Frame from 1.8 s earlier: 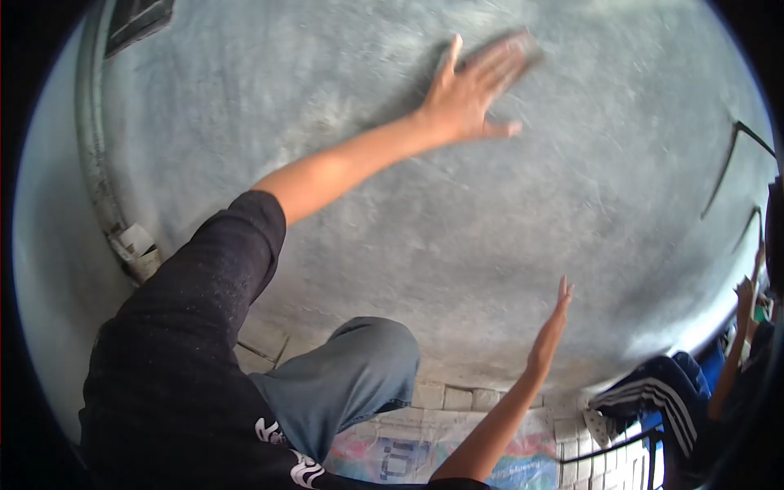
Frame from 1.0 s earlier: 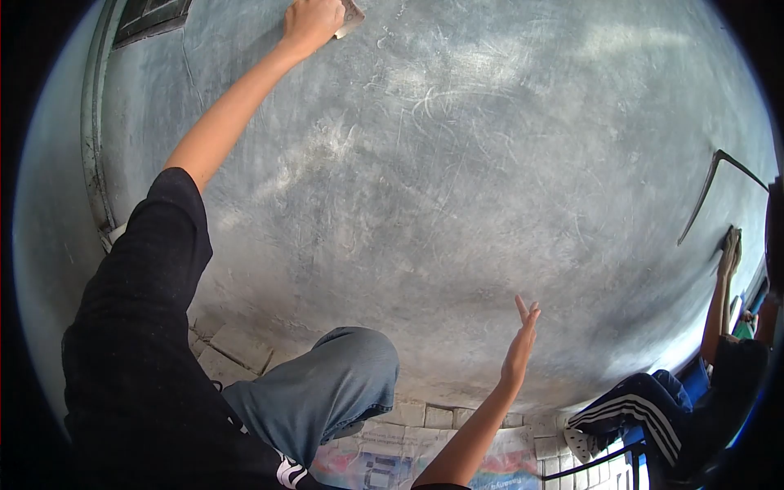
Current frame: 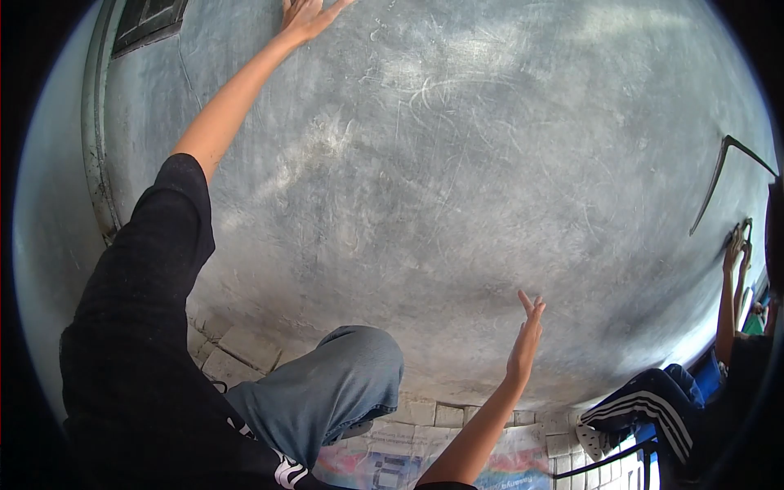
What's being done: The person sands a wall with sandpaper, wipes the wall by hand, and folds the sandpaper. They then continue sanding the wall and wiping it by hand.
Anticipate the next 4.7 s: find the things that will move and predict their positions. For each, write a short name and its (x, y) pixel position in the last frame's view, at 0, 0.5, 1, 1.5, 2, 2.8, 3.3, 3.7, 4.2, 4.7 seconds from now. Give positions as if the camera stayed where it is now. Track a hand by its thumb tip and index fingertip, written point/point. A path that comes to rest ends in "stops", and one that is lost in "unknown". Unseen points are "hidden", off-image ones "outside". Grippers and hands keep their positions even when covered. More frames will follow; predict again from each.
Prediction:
brown folded sandpaper: hidden hidden hidden (584, 61) (588, 66) (630, 128) (646, 159) (641, 247) (610, 303) (581, 343)
left hand: outside outside (590, 85)/(569, 12) (608, 125)/(600, 50) (612, 127)/(605, 52) (636, 145)/(631, 75) (644, 218)/(663, 159) (626, 294)/(654, 252) unknown

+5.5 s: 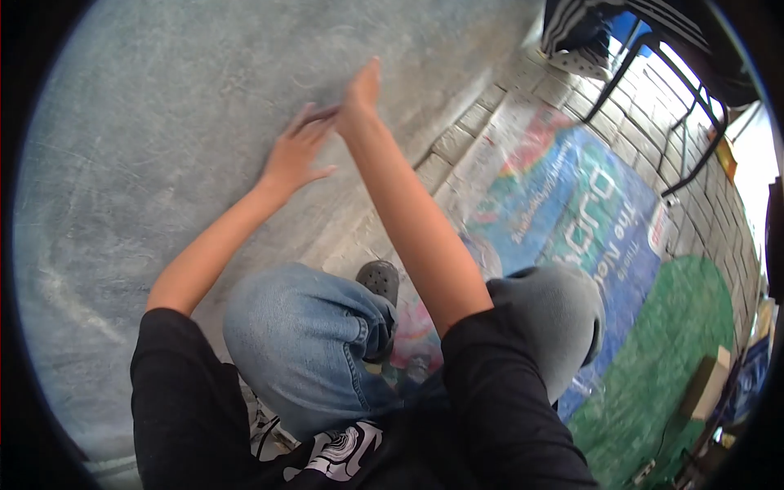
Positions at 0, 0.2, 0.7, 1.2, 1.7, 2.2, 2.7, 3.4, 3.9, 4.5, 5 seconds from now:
brown folded sandpaper: (318, 119) (254, 158) (50, 285) hidden hidden outside (74, 84) (81, 106) (87, 121) (72, 314) (150, 240)
left hand: (332, 170)/(329, 121) (275, 202)/(267, 154) (76, 277)/(47, 266) unknown
right hand: (372, 62)/(357, 69) (319, 58)/(331, 65) (147, 124)/(185, 81) (109, 184)/(123, 131) (119, 143)/(126, 89) (204, 23)/(204, 6) (216, 44)/(211, 39) (251, 22)/(252, 12) (222, 66)/(229, 47) unknown

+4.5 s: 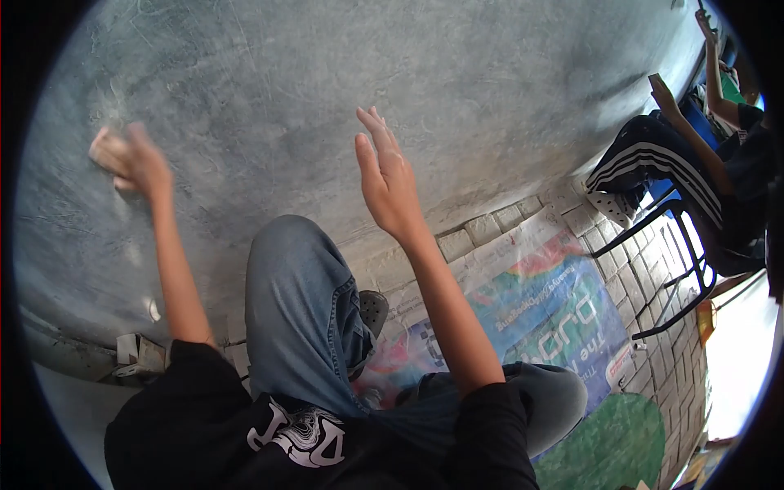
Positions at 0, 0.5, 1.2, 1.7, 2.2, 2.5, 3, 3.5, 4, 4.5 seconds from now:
brown folded sandpaper: (111, 151) (233, 155) (366, 117) (254, 107) (250, 101) (304, 69) (270, 104) (261, 136) (297, 98) (322, 83)
left hand: (152, 122)/(115, 125) (255, 177)/(249, 144) (347, 116)/(352, 94) (202, 120)/(193, 99) (207, 135)/(182, 123) (202, 146)/(182, 129) (217, 141)/(199, 120) (216, 140)/(204, 120) (216, 139)/(216, 121) (204, 146)/(205, 126)

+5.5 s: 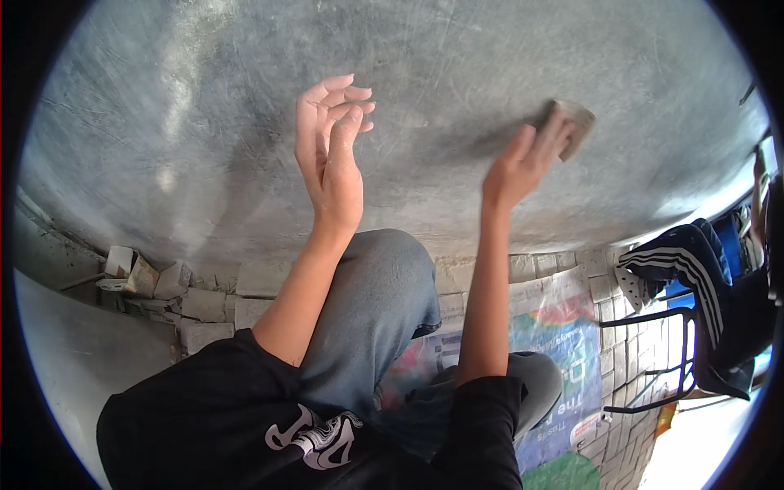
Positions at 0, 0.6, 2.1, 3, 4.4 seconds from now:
brown folded sandpaper: (566, 129) (423, 108) (448, 138) (512, 215) (516, 216)
left hand: (354, 112)/(351, 75) (370, 111)/(358, 71) (384, 118)/(378, 82) (408, 127)/(422, 125) (512, 183)/(517, 178)
right hand: (496, 123)/(529, 100) (406, 150)/(425, 106) (433, 170)/(472, 143) (538, 201)/(518, 194) (540, 203)/(521, 183)

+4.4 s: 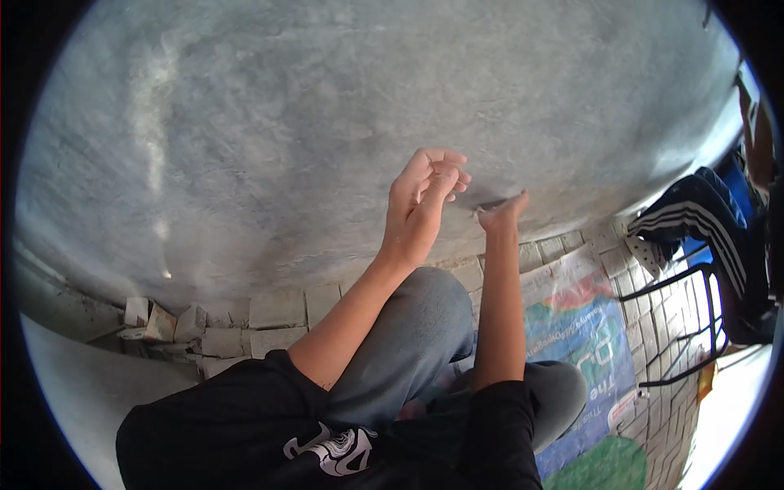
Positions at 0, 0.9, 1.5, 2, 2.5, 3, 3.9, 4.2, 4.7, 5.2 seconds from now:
left hand: (451, 169)/(462, 163) (449, 172)/(459, 169) (450, 175)/(459, 174) (442, 172)/(456, 175) (438, 168)/(453, 172) (420, 164)/(441, 166) (445, 172)/(458, 170) (462, 178)/(475, 177) stops
right hand: (521, 186)/(499, 170) (488, 192)/(494, 184) (475, 213)/(501, 196) (478, 209)/(501, 200) (467, 205)/(504, 192) (463, 210)/(500, 195) (463, 197)/(505, 187) (463, 199)/(505, 190) (461, 194)/(503, 186) (457, 193)/(499, 186)

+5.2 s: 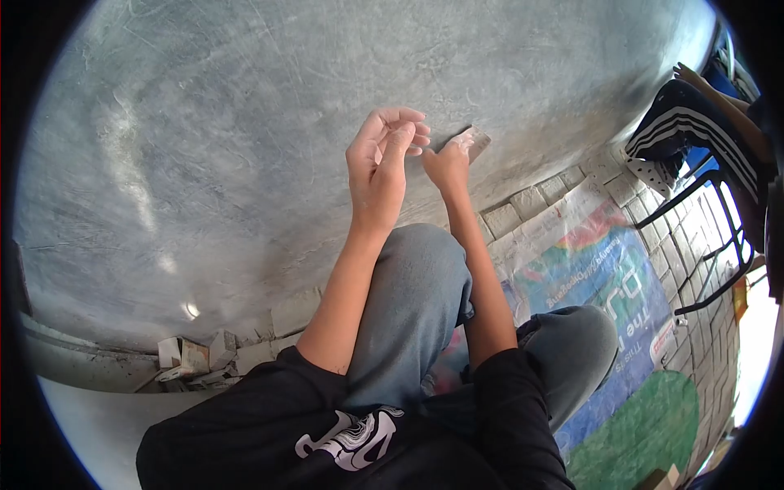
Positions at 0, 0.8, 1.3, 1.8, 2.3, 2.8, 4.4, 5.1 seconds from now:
left hand: (405, 126)/(420, 121) (431, 131)/(441, 123) (430, 132)/(438, 123) (431, 133)/(441, 125) (426, 131)/(437, 125) (420, 130)/(433, 123) stops

